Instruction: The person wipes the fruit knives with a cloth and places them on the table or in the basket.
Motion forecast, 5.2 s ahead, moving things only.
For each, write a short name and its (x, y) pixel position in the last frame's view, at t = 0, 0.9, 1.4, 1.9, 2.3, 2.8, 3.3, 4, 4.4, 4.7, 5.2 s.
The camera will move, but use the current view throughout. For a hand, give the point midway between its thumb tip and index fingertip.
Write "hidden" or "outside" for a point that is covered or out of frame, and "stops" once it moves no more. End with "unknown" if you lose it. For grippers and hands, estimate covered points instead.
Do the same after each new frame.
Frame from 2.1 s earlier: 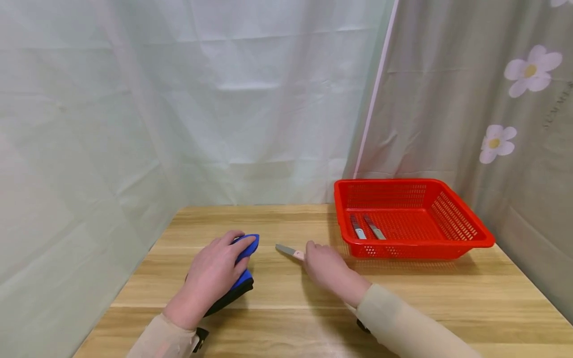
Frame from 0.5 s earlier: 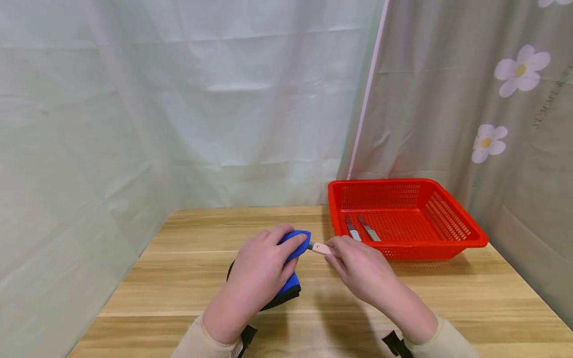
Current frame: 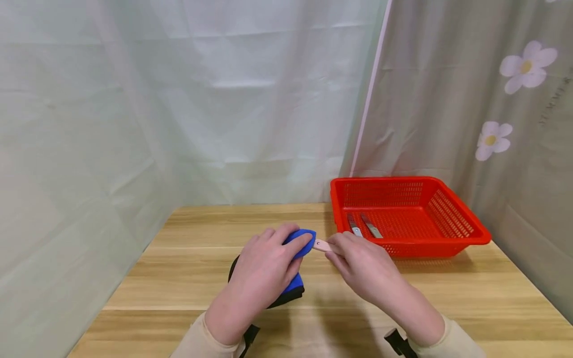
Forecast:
blue and black cloth: (290, 271) (287, 269) (282, 265) (275, 262) (269, 258) (263, 255) (280, 262) (289, 272) (288, 271) (286, 269) (282, 266)
left hand: (298, 249) (294, 248) (288, 244) (281, 239) (275, 235) (267, 232) (287, 240) (297, 250) (296, 250) (294, 248) (288, 244)

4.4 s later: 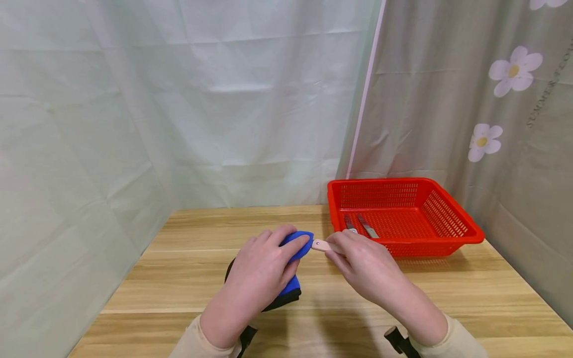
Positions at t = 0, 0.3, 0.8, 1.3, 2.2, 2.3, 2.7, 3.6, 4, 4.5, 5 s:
blue and black cloth: (287, 272) (286, 270) (281, 267) (275, 264) (265, 257) (263, 257) (265, 257) (275, 261) (278, 263) (290, 274) (292, 275)
left hand: (295, 251) (293, 250) (287, 245) (282, 242) (268, 234) (267, 234) (269, 232) (281, 239) (284, 241) (299, 253) (301, 255)
right hand: (316, 254) (316, 254) (317, 253) (318, 252) (319, 252) (319, 252) (322, 250) (327, 254) (320, 250) (318, 255) (317, 258)

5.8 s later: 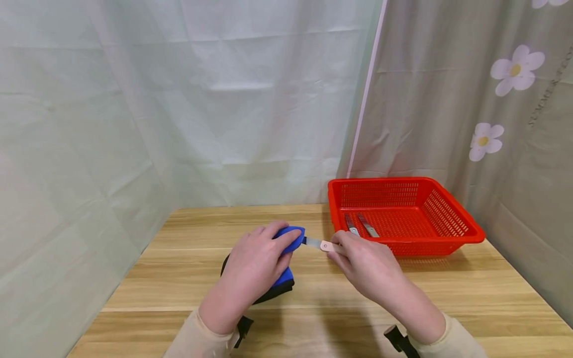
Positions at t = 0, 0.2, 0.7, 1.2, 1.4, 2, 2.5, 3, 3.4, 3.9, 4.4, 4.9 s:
blue and black cloth: (281, 266) (278, 263) (269, 259) (285, 267) (292, 274) (293, 276) (288, 272) (282, 268) (276, 265) (270, 261) stops
fruit knife with pale pink handle: (322, 245) (322, 245) (323, 243) (322, 246) (322, 248) (322, 249) (320, 247) (321, 246) (321, 246) (324, 243) (331, 237) (346, 227)
left hand: (288, 244) (284, 242) (274, 236) (292, 246) (301, 254) (303, 256) (297, 253) (289, 246) (283, 242) (275, 238) stops
right hand: (320, 255) (320, 254) (321, 253) (320, 254) (318, 256) (318, 257) (317, 256) (319, 255) (320, 254) (322, 253) (331, 246) (344, 237)

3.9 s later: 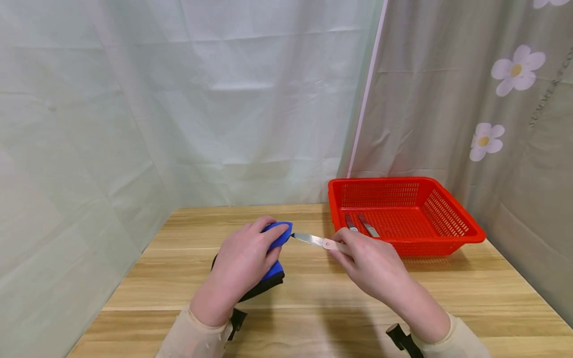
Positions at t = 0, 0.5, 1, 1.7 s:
fruit knife with pale pink handle: (324, 243) (332, 236) (346, 227) hidden
right hand: (322, 253) (331, 246) (344, 236) unknown

